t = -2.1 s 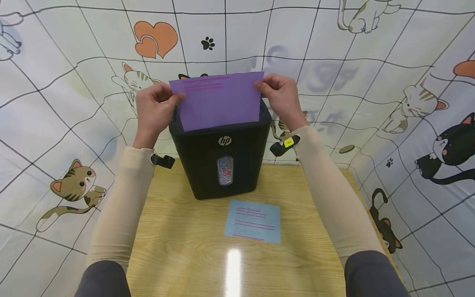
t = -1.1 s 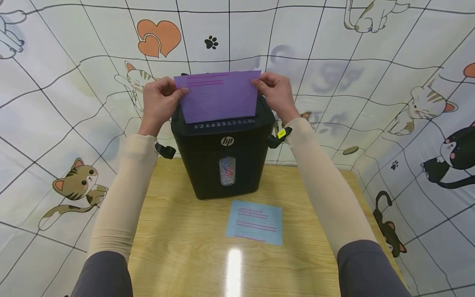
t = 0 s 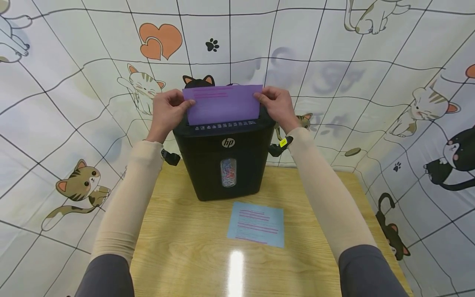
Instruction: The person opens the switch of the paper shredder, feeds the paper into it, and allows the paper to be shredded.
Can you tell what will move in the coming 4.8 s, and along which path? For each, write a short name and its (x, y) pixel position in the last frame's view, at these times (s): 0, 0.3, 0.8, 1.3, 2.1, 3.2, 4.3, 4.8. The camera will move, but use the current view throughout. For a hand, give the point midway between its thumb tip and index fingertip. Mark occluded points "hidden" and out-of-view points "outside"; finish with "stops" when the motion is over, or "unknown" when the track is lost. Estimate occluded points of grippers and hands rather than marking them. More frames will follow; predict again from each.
purple paper sheet: (223, 107) (223, 107) (222, 108) (222, 108) (223, 113) (223, 121) hidden hidden
left hand: (195, 100) (195, 101) (194, 102) (195, 103) (194, 107) (194, 101) (214, 136) (226, 162)
right hand: (257, 95) (257, 95) (256, 96) (256, 95) (256, 99) (255, 98) (277, 131) (285, 151)

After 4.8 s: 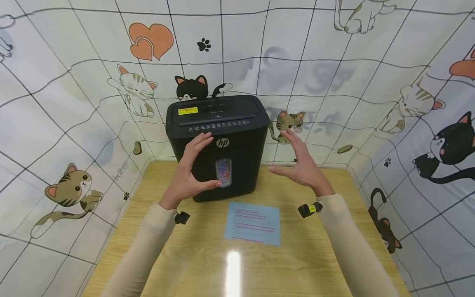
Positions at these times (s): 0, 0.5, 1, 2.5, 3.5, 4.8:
left hand: (221, 162) (233, 184) (242, 198) (244, 221) (243, 221) (240, 212)
right hand: (279, 150) (279, 167) (279, 184) (269, 217) (272, 217) (278, 215)

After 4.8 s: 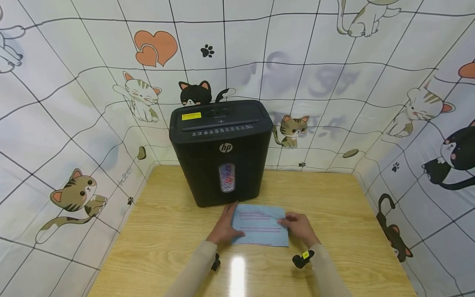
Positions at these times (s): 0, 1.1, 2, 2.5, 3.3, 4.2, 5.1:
light blue paper sheet: (260, 224) (256, 209) (255, 192) (252, 184) (246, 160) (232, 124) (216, 103)
left hand: (244, 218) (237, 206) (232, 190) (228, 181) (219, 158) (202, 123) (187, 100)
right hand: (282, 221) (284, 205) (283, 186) (282, 177) (278, 151) (268, 114) (251, 93)

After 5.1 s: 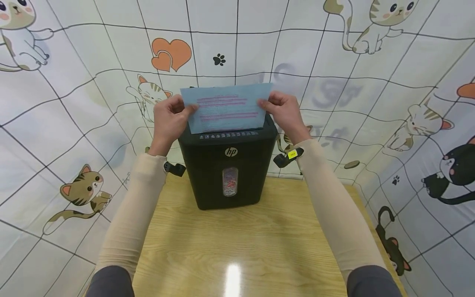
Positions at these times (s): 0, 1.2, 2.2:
left hand: (198, 103) (203, 107) (203, 113)
right hand: (259, 100) (257, 104) (256, 112)

